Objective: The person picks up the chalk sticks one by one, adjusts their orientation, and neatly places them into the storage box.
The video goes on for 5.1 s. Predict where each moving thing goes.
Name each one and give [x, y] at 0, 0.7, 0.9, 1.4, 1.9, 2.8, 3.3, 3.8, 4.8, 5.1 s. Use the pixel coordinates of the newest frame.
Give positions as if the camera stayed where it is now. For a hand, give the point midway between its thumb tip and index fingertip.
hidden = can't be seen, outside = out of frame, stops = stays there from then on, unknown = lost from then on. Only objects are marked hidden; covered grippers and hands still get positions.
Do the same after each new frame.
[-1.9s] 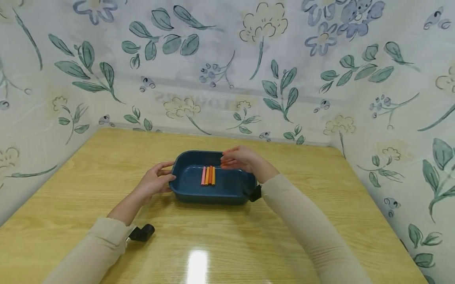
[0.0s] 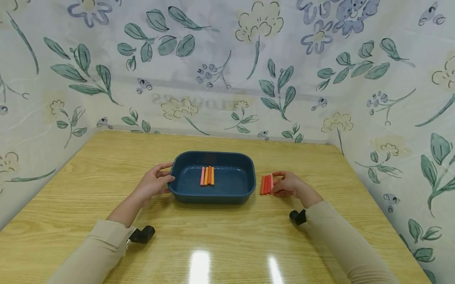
pink chalk stick: [272, 184] [275, 177] [274, 174] [261, 166] [246, 155] [217, 159] [215, 169] [217, 174] stops
right hand: [259, 181] [264, 171] [264, 168] [251, 160] [235, 150] [206, 157] [203, 168] [205, 174] [202, 155] [206, 158]

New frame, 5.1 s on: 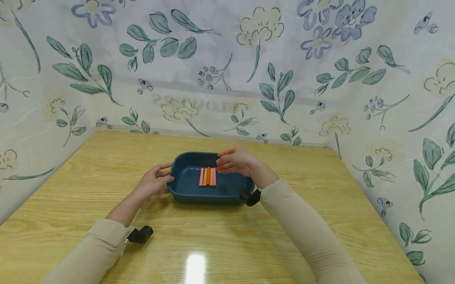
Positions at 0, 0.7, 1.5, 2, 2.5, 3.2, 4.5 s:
red chalk stick: [268, 186] [268, 186] [268, 186] [268, 186] [267, 184] [265, 175] [234, 160]
right hand: [206, 159] [228, 168] [255, 174] [257, 181] [256, 181] [255, 170] [223, 154]

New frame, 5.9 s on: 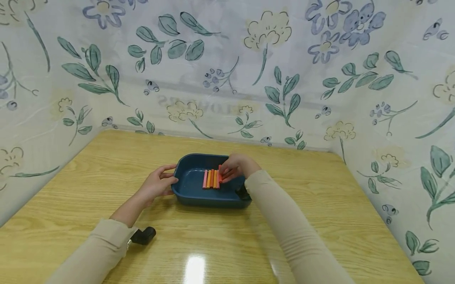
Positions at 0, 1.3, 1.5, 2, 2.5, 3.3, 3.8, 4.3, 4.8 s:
red chalk stick: [268, 191] [268, 191] [268, 191] [268, 191] [268, 191] [268, 191] [270, 190] [271, 184] [265, 173]
right hand: [208, 172] [207, 149] [211, 148] [234, 157] [254, 170] [257, 184] [257, 185] [260, 176] [254, 166]

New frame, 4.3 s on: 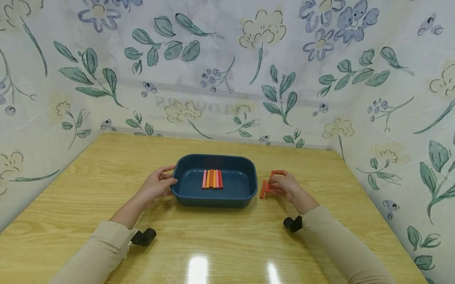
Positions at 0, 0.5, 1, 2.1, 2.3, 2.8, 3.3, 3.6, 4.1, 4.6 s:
red chalk stick: [269, 182] [263, 172] [251, 160] [227, 161] [225, 168] [224, 176] stops
right hand: [259, 175] [253, 165] [240, 155] [215, 159] [213, 167] [213, 175] [213, 168] [216, 155] [232, 157] [249, 171]

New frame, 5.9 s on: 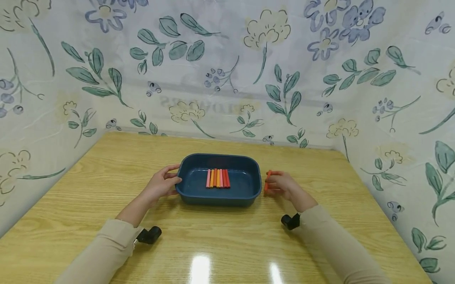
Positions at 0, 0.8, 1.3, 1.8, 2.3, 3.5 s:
orange chalk stick: [267, 181] [251, 160] [235, 160] [230, 171] [231, 178] [231, 178]
right hand: [255, 175] [239, 156] [223, 158] [217, 170] [218, 177] [230, 155]

